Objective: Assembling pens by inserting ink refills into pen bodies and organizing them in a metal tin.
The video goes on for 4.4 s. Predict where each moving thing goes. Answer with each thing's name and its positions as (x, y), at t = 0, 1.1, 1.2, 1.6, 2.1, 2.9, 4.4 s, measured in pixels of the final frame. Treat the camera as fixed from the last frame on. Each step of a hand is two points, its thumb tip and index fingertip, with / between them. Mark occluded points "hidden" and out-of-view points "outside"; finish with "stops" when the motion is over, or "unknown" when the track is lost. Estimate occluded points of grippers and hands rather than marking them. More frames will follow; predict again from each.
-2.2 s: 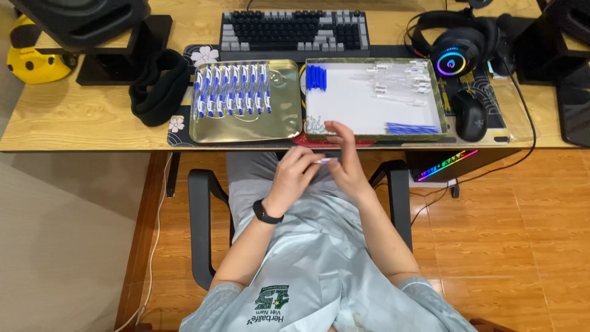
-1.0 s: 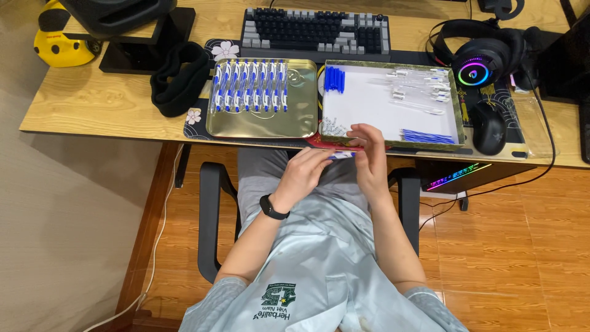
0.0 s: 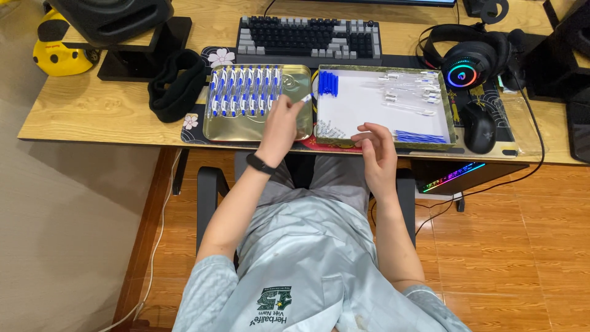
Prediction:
blue and white retractable pen: (297, 104) (282, 75) (285, 74) (289, 84) stops
clear pen barrel with white clip: (414, 110) (414, 110) (414, 110) (414, 110) (416, 108) (347, 140) (319, 153)
left hand: (294, 118)/(303, 108) (281, 82)/(287, 79) (292, 85)/(295, 81) (326, 122)/(334, 118) (341, 171)/(349, 166) (329, 162)/(333, 149) (322, 157)/(320, 149)
right hand: (366, 140)/(365, 125) (393, 124)/(387, 121) (397, 127)/(399, 121) (410, 140)/(408, 135) (412, 116)/(415, 106) (347, 151)/(344, 139) (357, 122)/(352, 115)

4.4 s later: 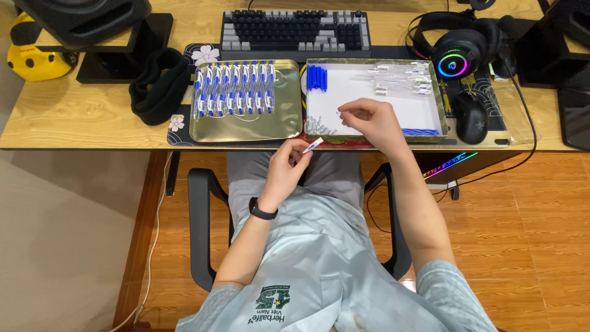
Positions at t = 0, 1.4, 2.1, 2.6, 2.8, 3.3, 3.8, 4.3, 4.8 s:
clear pen barrel with white clip: (305, 151) (306, 151) (305, 152) (306, 152) (309, 153) (306, 151) (305, 153) (309, 162) (306, 164)
small metal spring: (340, 113) (320, 139) hidden hidden hidden hidden hidden hidden hidden
thin blue ink refill: hidden hidden hidden hidden (409, 131) (407, 125) (375, 131) (368, 133) (344, 138)
left hand: (310, 154)/(308, 146) (308, 154)/(308, 146) (307, 155)/(307, 146) (310, 154)/(310, 145) (312, 155)/(313, 147) (310, 154)/(310, 145) (311, 157)/(312, 148) (316, 163)/(325, 147) (319, 162)/(323, 153)
right hand: (343, 117)/(338, 110) (324, 142)/(320, 138) (323, 143)/(318, 132) (382, 122)/(384, 120) (402, 130)/(402, 126) (405, 127)/(405, 126) (361, 128)/(359, 120) (363, 140)/(391, 103) (338, 142)/(369, 116)

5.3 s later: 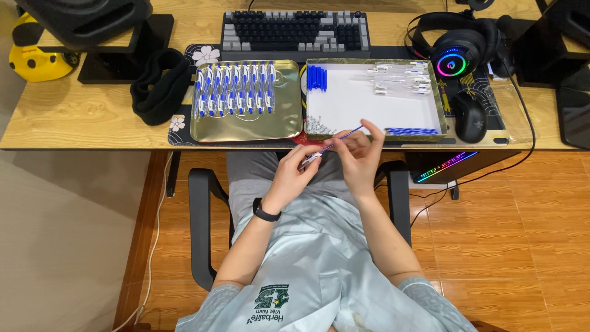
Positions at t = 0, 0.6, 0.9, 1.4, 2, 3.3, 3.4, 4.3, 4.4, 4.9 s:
blue pen plunger: hidden hidden hidden (329, 77) (333, 76) (351, 144) (332, 147) (322, 150) stops
left hand: (320, 158)/(323, 148) (311, 153)/(311, 144) (312, 152)/(315, 144) (314, 154)/(317, 146) (317, 155)/(319, 148) (317, 158)/(320, 147) (320, 158)/(322, 149) stops
right hand: (337, 141)/(364, 120) (353, 116)/(349, 110) (333, 99)/(335, 87) (327, 84)/(329, 74) (340, 78)/(335, 76) (355, 140)/(360, 130) (336, 145)/(339, 136) (329, 146)/(328, 140) (331, 145)/(332, 136) (327, 148)/(329, 141)

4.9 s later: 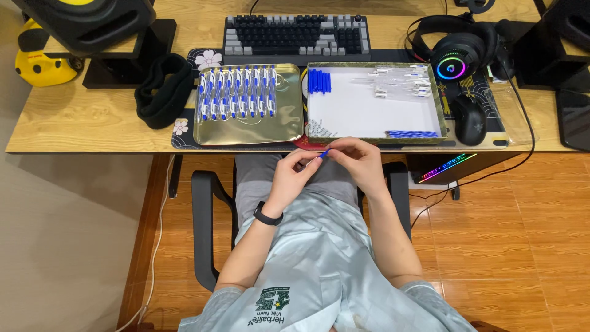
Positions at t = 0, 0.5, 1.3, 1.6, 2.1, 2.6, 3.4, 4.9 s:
clear pen barrel with white clip: (308, 163) (307, 163) (296, 151) (291, 150) (261, 121) (278, 109) (272, 96) (277, 92)
blue pen plunger: (324, 154) (318, 158) (281, 136) (277, 134) (245, 138) hidden hidden (276, 109)
left hand: (319, 160)/(320, 156) (316, 158)/(320, 155) (286, 144)/(281, 133) (294, 149)/(294, 137) (264, 123)/(255, 121) (284, 111)/(281, 103) (280, 93)/(276, 99) (312, 113)/(320, 93)
right hand: (328, 152)/(331, 146) (321, 160)/(320, 154) (313, 170)/(308, 158) (312, 166)/(302, 158) (317, 165)/(306, 158) (309, 173)/(299, 169) (336, 146)/(326, 146) (322, 112)/(318, 99)

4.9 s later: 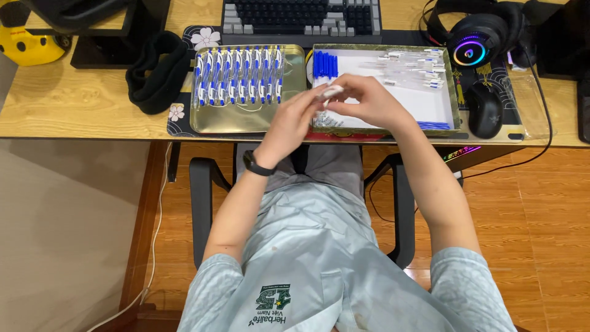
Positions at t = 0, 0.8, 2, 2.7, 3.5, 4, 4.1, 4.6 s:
clear pen barrel with white clip: (324, 95) (304, 99) (311, 99) (296, 90) (266, 87) (272, 87) (274, 88) (286, 94)
small metal spring: hidden (351, 102) (333, 92) hidden hidden hidden hidden hidden
left hand: (318, 107)/(328, 86) (306, 104)/(310, 92) (315, 103)/(319, 94) (302, 96)/(301, 87) (271, 89)/(268, 83) (277, 92)/(274, 85) (279, 93)/(275, 87) (290, 99)/(289, 86)
right hand: (329, 106)/(325, 93) (353, 106)/(349, 99) (340, 93)/(336, 87) (347, 106)/(349, 94) (416, 123)/(415, 128) (413, 124)/(416, 121) (416, 129)/(417, 124) (415, 123)/(412, 120)

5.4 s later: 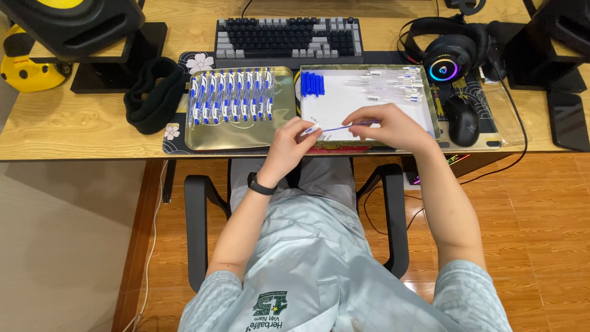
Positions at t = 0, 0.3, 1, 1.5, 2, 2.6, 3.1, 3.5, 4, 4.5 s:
clear pen barrel with white clip: (305, 133) (304, 131) (302, 131) (291, 127) (278, 122) (294, 130) (298, 135) (296, 135) (301, 135) (302, 133)
thin blue ink refill: (345, 126) (350, 105) (342, 104) hidden hidden hidden hidden hidden hidden hidden
blue pen plunger: hidden hidden hidden hidden (327, 85) (331, 116) (326, 122) (318, 122) (318, 126) (323, 124)
left hand: (320, 135)/(320, 129) (315, 130)/(322, 117) (314, 128)/(319, 119) (303, 125)/(307, 107) (283, 122)/(279, 100) (308, 127)/(311, 120) (313, 131)/(316, 125) (310, 130)/(312, 124) (316, 132)/(317, 124) (304, 136)/(310, 126)
right hand: (351, 133)/(342, 121) (363, 95)/(356, 93) (354, 96)/(353, 87) (327, 109)/(320, 93) (332, 94)/(327, 90) (321, 119)/(320, 120) (324, 126)/(319, 121) (326, 126)/(320, 117) (324, 129)/(320, 123) (324, 132)/(321, 116)

